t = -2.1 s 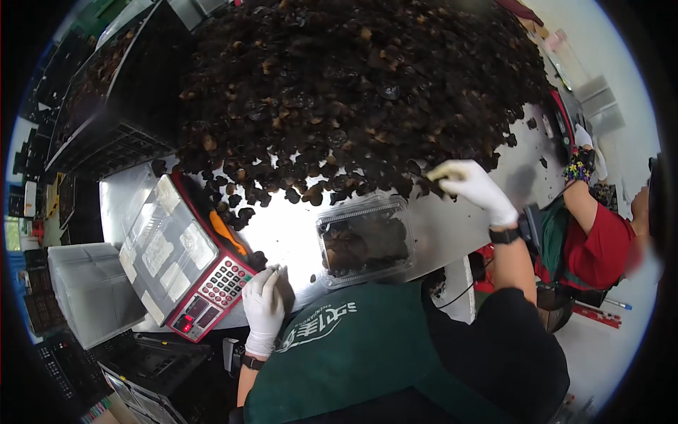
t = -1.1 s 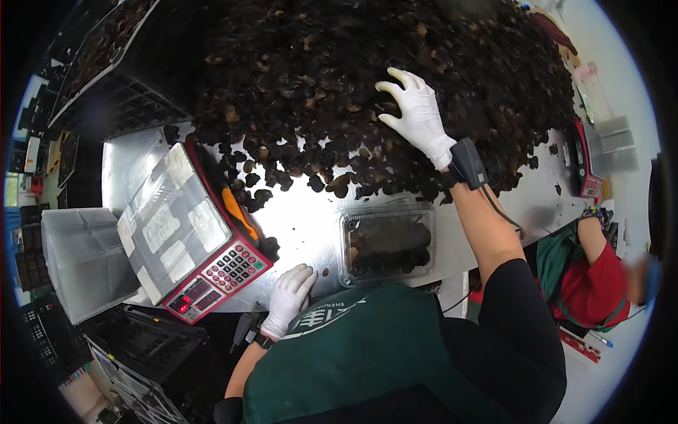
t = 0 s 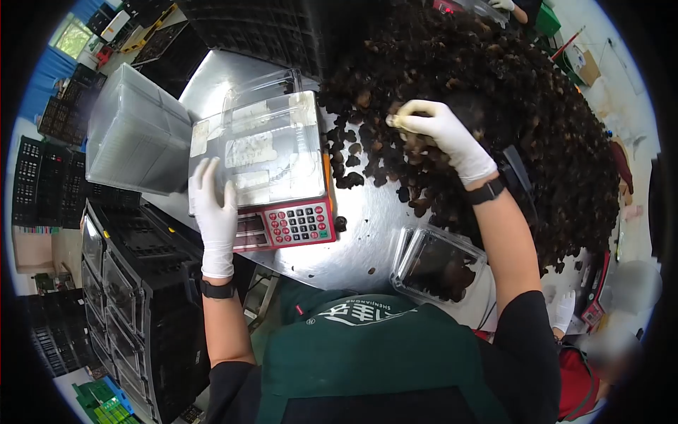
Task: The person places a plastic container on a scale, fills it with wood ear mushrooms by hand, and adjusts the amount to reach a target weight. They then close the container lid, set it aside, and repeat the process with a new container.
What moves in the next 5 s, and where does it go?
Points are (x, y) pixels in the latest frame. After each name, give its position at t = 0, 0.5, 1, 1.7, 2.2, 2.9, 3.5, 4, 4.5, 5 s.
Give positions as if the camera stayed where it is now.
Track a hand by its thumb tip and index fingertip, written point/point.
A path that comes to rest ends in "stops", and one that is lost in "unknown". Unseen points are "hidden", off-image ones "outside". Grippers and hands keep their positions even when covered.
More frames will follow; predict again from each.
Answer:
handful of wood ear mushrooms: (408, 127) (274, 174) (280, 162) (280, 162) (280, 162) hidden hidden hidden hidden hidden
handful of wood ear mushrooms: hidden hidden hidden (424, 144) (429, 135) (266, 155) (281, 157) stops
left hand: (226, 185)/(219, 160) (248, 195)/(225, 166) (246, 196)/(226, 165) (249, 194)/(241, 163) (252, 194)/(241, 164) (251, 193)/(225, 157) (231, 208)/(220, 183) (352, 280)/(358, 277) (310, 213)/(315, 213) (194, 96)/(190, 89)
right hand: (396, 120)/(395, 125) (257, 176)/(256, 164) (433, 127)/(437, 94) (425, 145)/(421, 131) (422, 107)/(413, 105) (245, 165)/(237, 120) (291, 79)/(275, 72) (327, 118)/(311, 112) (337, 112)/(327, 106) (391, 149)/(391, 137)

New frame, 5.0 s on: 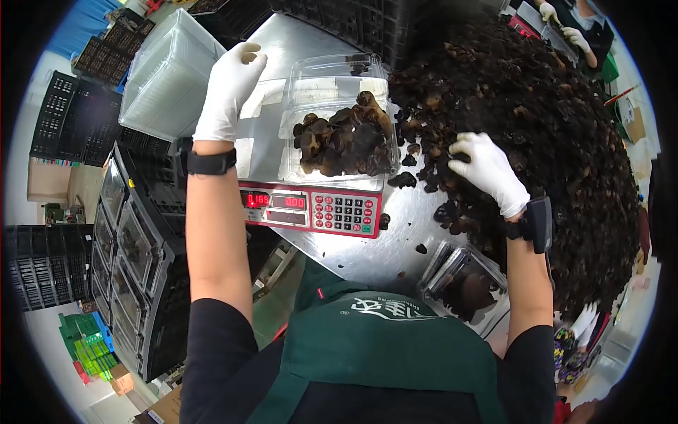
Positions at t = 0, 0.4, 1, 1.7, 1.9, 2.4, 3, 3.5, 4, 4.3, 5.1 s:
large brown wood ear mushroom piece: hidden (361, 119) (373, 102) (347, 94) (367, 107) (537, 284) hidden hidden hidden hidden hidden
dark wood ear mushroom piece: hidden hidden hidden hidden hidden hidden (480, 203) (462, 161) (339, 117) (340, 120) hidden
left hand: (261, 56)/(256, 47) (318, 81)/(319, 69) (342, 113)/(349, 98) (304, 87)/(303, 62) (303, 104)/(303, 85) (426, 225)/(444, 212) (411, 255)/(426, 244) (360, 253)/(369, 240) (355, 262)/(362, 251) (346, 252)/(354, 242) (284, 60)/(281, 55)
right hand: (454, 161)/(456, 149) (374, 124)/(376, 107) (380, 103)/(371, 122) (369, 92)/(369, 84) (361, 110)/(358, 100) (550, 291)/(549, 283) (483, 218)/(492, 197) (469, 170)/(478, 178) (344, 129)/(346, 109) (421, 122)/(422, 113) (494, 175)/(494, 171)

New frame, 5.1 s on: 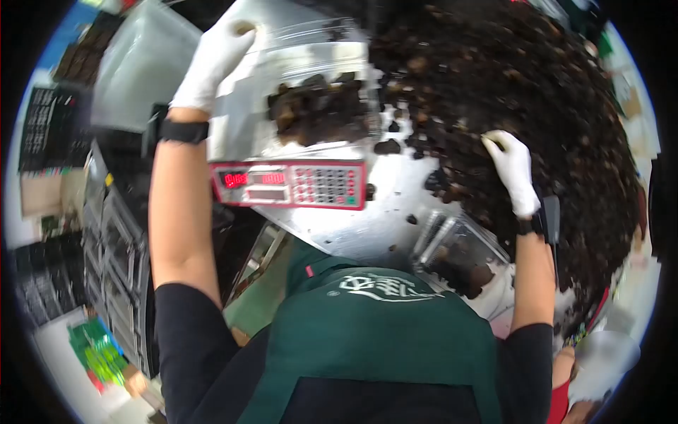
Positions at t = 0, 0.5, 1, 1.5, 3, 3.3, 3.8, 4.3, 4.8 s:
clear plastic clamshell container: (317, 104) (316, 100) (308, 98) (313, 105) (308, 104) (310, 105) (314, 98) (318, 84) (314, 75)
handful of wood ear mushrooms: (318, 110) (318, 110) (318, 110) (315, 101) (307, 94) (309, 96) (315, 90) (316, 80) (315, 72)
small brown wood ear mushroom piece: (479, 145) (447, 100) (347, 83) hidden hidden hidden hidden hidden hidden
left hand: (251, 32)/(249, 27) (279, 52)/(259, 35) (236, 63)/(246, 35) (267, 153)/(254, 114) (269, 153)/(256, 120) (273, 155)/(254, 122) (300, 144)/(285, 101) (313, 128)/(304, 68) (315, 114)/(301, 73)
right hand: (486, 140)/(487, 136) (455, 90)/(450, 92) (382, 80)/(383, 69) (373, 129)/(372, 101) (375, 113)/(365, 96) (376, 110)/(366, 95) (383, 120)/(369, 97) (370, 111)/(377, 84) (369, 97)/(370, 92)

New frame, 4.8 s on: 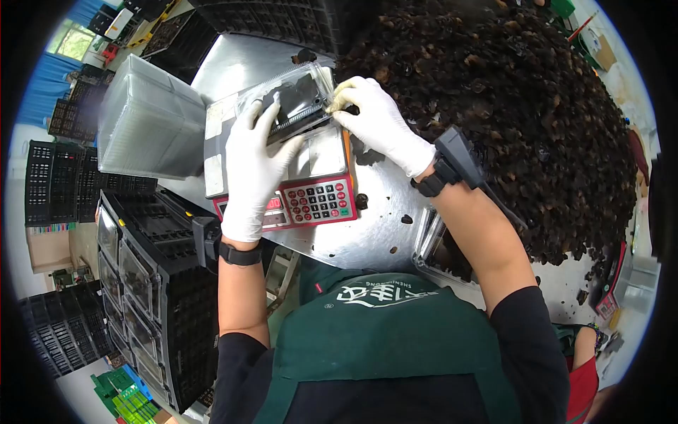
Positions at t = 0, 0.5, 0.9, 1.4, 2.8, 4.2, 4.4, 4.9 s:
clear plastic clamshell container: (285, 105) (279, 99) (279, 101) (284, 122) (446, 179) (478, 234) stops
handful of wood ear mushrooms: (288, 102) (276, 96) (276, 99) (279, 120) (452, 197) (482, 239) stops
left hand: (293, 138)/(274, 105) (285, 133)/(276, 108) (288, 138)/(280, 114) (259, 161)/(228, 141) (399, 223)/(382, 170) (271, 278)/(266, 256) (252, 228)/(243, 203) (114, 133)/(112, 127)
right hand: (337, 115)/(338, 110) (317, 96)/(329, 89) (338, 90)/(331, 92) (339, 118)/(333, 110) (507, 227)/(500, 198) (441, 152)/(412, 107) (409, 155)/(378, 123) (445, 158)/(434, 141)

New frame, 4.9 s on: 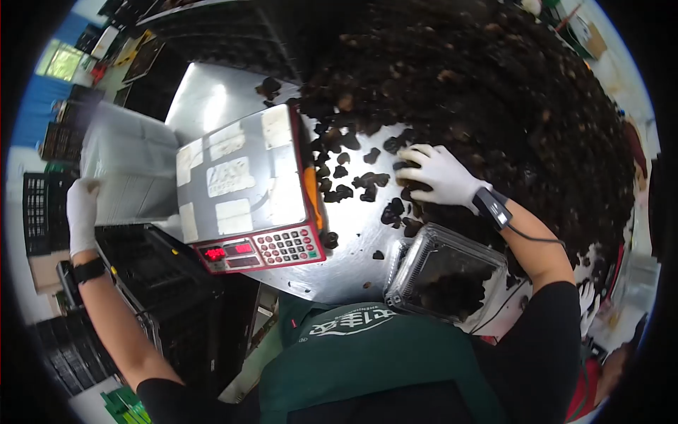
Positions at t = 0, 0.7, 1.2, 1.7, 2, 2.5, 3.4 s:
clear plastic clamshell container: (97, 164) (237, 178) (246, 176) stops
handful of wood ear mushrooms: (408, 170) (424, 113) (270, 140) (248, 194) stops
brown wood ear mushroom piece: hidden hidden (230, 171) (209, 207) (210, 205) (182, 208) (202, 228)
left hand: (94, 189)/(92, 182) (237, 213)/(241, 200) (235, 211)/(199, 184) (204, 219)/(198, 215) (204, 218)/(196, 214) (186, 212)/(179, 195) (204, 236)/(200, 212)
right hand: (416, 191)/(403, 175) (426, 102)/(403, 92) (241, 168)/(222, 157) (218, 189)/(206, 179) (257, 134)/(242, 134) (274, 179)/(250, 157) (420, 165)/(422, 156)

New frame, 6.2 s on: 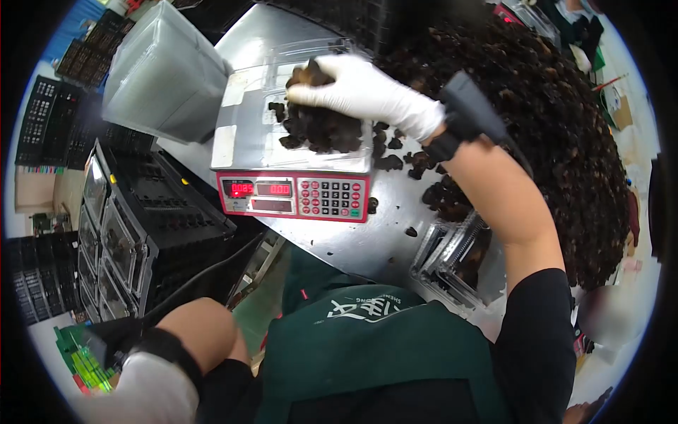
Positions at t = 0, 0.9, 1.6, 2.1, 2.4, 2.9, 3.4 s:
handful of wood ear mushrooms: (310, 83) (311, 104) stops
right hand: (291, 96)/(308, 82) (309, 76)/(290, 70) (353, 90)/(286, 78) (346, 44)/(327, 40) (388, 69)/(378, 71) (346, 88)/(351, 80) (350, 84)/(363, 84)

